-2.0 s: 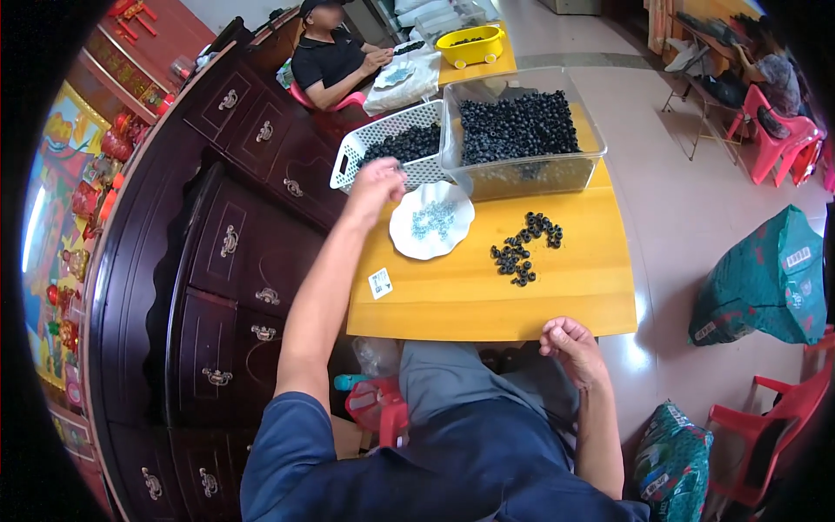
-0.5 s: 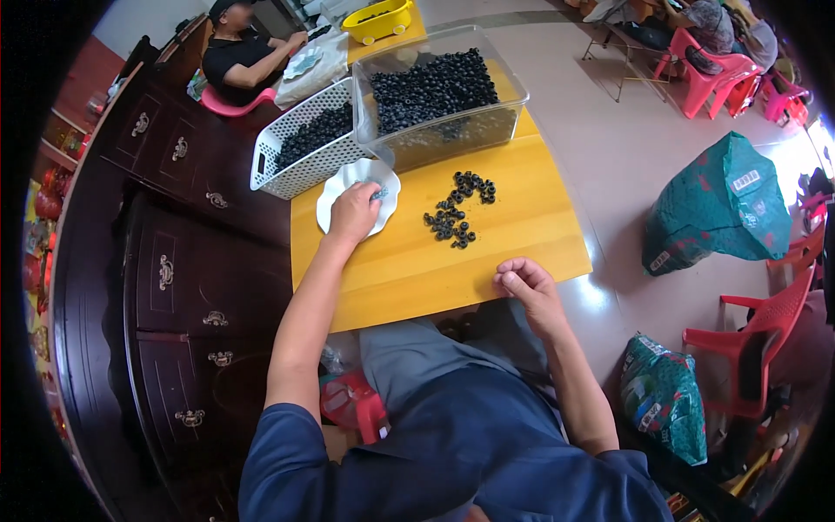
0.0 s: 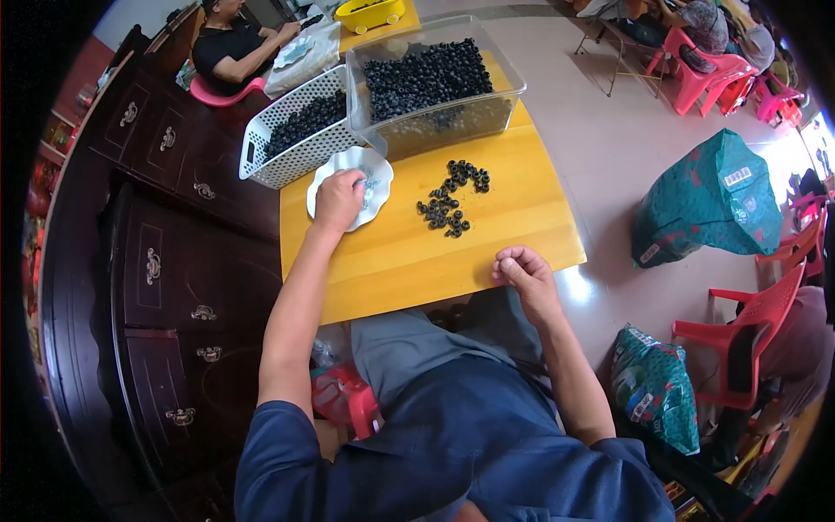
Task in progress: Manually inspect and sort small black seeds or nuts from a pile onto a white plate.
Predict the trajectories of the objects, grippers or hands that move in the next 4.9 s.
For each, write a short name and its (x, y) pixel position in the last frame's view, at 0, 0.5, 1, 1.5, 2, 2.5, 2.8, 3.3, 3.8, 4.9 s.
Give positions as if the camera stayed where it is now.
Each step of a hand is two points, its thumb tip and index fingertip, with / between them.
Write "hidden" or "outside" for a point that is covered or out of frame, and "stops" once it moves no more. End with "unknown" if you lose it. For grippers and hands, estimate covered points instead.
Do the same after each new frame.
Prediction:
tiny silvery metal spring: (360, 181) (452, 190) (461, 201) (470, 214) (480, 228) (496, 263) stops
left hand: (361, 183)/(362, 178) (452, 189)/(452, 187) (457, 191)/(458, 182) (452, 190)/(448, 186) (475, 232)/(477, 227) (490, 264)/(495, 259) (495, 264)/(497, 257) (491, 263)/(489, 259) (490, 260)/(489, 272) (494, 258)/(490, 263)

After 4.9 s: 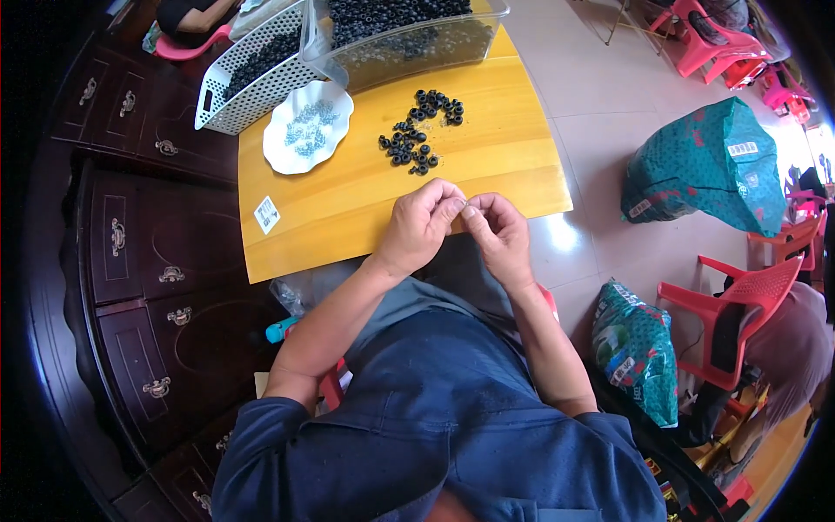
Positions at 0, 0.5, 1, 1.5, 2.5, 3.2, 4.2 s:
tiny silvery metal spring: (466, 204) (440, 199) (402, 211) (403, 211) (427, 224) hidden hidden
left hand: (462, 199)/(458, 206) (434, 190)/(442, 204) (394, 207)/(403, 216) (397, 209)/(404, 216) (421, 228)/(421, 223) (419, 229)/(418, 234) unknown
right hand: (466, 210)/(467, 209) (481, 203)/(481, 202) (448, 140)/(454, 138) (464, 163)/(463, 161) (436, 220)/(431, 229) (447, 196)/(452, 198) (448, 129)/(451, 122)

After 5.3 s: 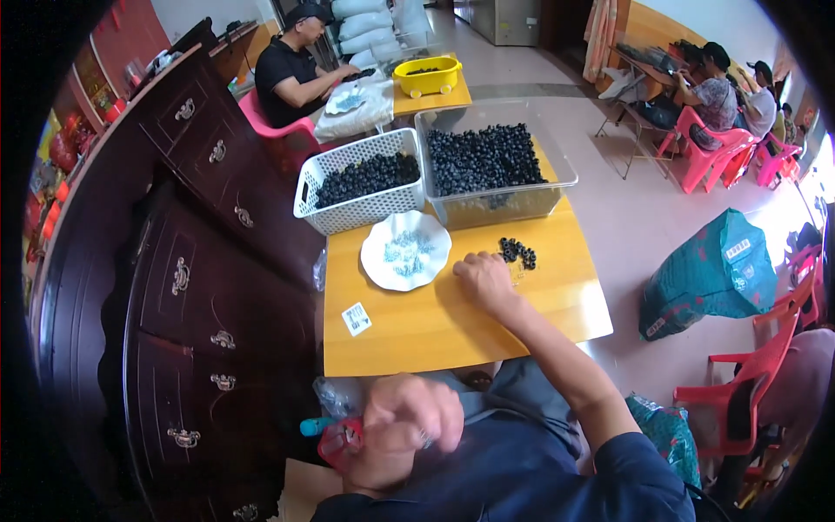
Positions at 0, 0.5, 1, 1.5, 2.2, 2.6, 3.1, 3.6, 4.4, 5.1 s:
small black round cap: hidden hidden hidden (473, 267) (519, 343) (528, 339) (534, 333) (538, 334) (532, 335) (529, 338)
small black insert: hidden hidden (472, 298) (472, 298) (472, 298) (472, 298) (472, 298) (472, 298) (465, 300) (517, 335)
tiny silvery metal spring: hidden hidden hidden hidden (510, 347) (528, 342) (537, 331) hidden hidden hidden
left hand: (417, 438)/(431, 436) (464, 373)/(467, 375) (451, 367)/(452, 370) (459, 348)/(457, 351) (507, 350)/(505, 347) (525, 344)/(524, 341) (533, 334)/(533, 331) (535, 337)/(535, 334) (462, 305)/(464, 297) (513, 340)/(512, 331)
right hand: (466, 275)/(467, 276) (467, 302)/(467, 298) (481, 267)/(481, 264) (477, 272)/(477, 265) (527, 345)/(523, 334) (537, 338)/(532, 332) (542, 335)/(534, 327) (541, 336)/(537, 329) (542, 337)/(530, 327) (538, 338)/(528, 330)

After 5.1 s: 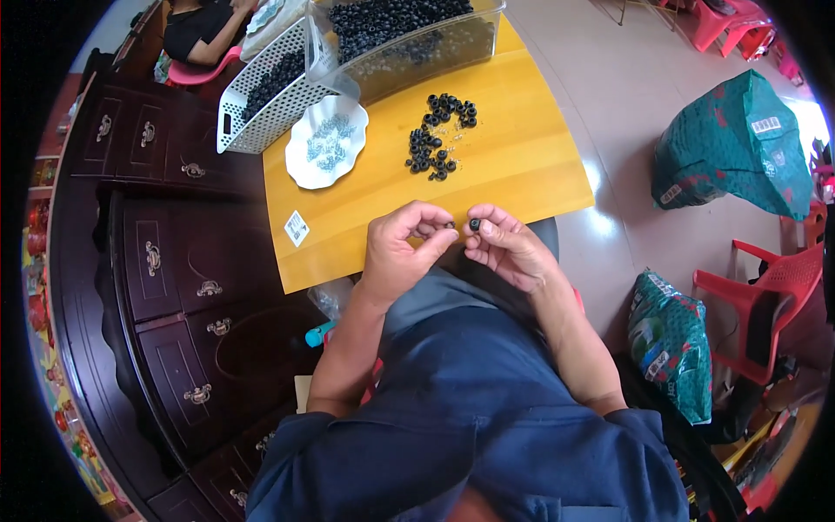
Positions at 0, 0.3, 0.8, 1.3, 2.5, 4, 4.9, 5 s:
small black round cap: (475, 224) (469, 231) (466, 238) (464, 240) (465, 260) hidden hidden hidden
small black insert: (450, 226) (462, 231) (463, 238) (461, 240) (460, 260) hidden hidden hidden
left hand: (448, 231)/(444, 220) (458, 238)/(453, 227) (460, 243)/(455, 235) (458, 246)/(454, 239) (469, 272)/(466, 260) (387, 182)/(389, 172) (448, 189)/(445, 183) (451, 193)/(447, 187)
right hand: (486, 224)/(474, 214) (483, 228)/(474, 220) (477, 237)/(468, 230) (474, 238)/(467, 232) (472, 257)/(469, 242) (463, 239)/(461, 241) (484, 227)/(479, 227) (485, 225)/(479, 225)

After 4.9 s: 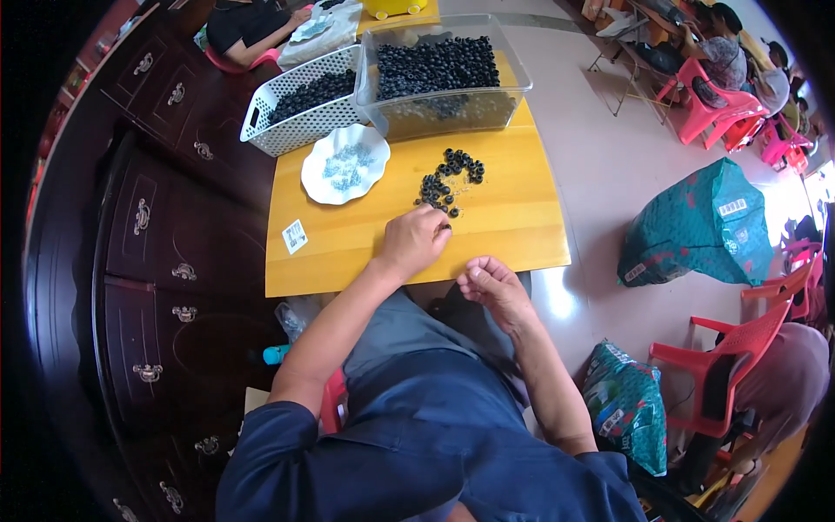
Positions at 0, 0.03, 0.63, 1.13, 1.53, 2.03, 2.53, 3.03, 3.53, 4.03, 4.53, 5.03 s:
left hand: (448, 231)/(445, 225) (450, 234)/(447, 229) (459, 234)/(460, 225) (451, 183)/(448, 183) (452, 184)/(448, 183) (448, 198)/(445, 198) (462, 271)/(466, 267) (459, 270)/(465, 263) (467, 273)/(469, 267) (468, 274)/(469, 270) (465, 286)/(461, 278) (435, 214)/(430, 205)

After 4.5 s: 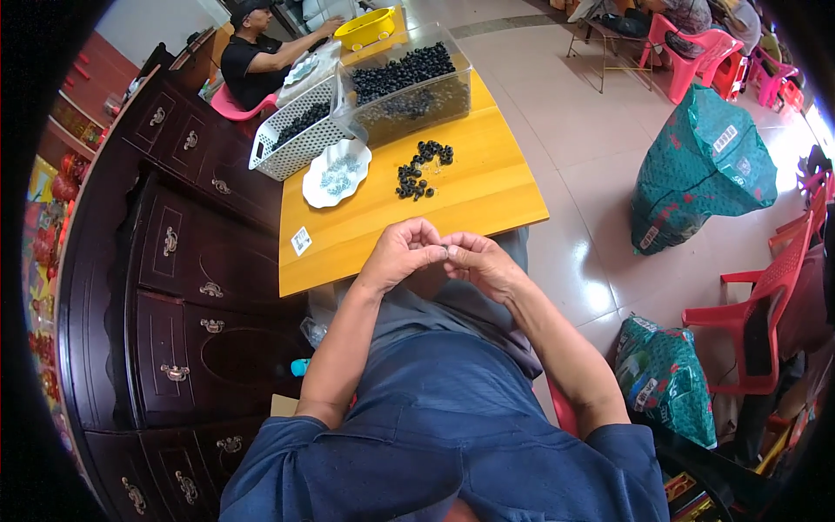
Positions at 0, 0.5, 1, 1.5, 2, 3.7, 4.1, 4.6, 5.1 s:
left hand: (443, 251)/(439, 245) (418, 200)/(413, 194) (413, 201)/(409, 203) (419, 241)/(421, 238) (443, 246)/(444, 242) (435, 250)/(435, 244) (435, 249)/(437, 241) (434, 253)/(438, 243) (436, 270)/(439, 248)

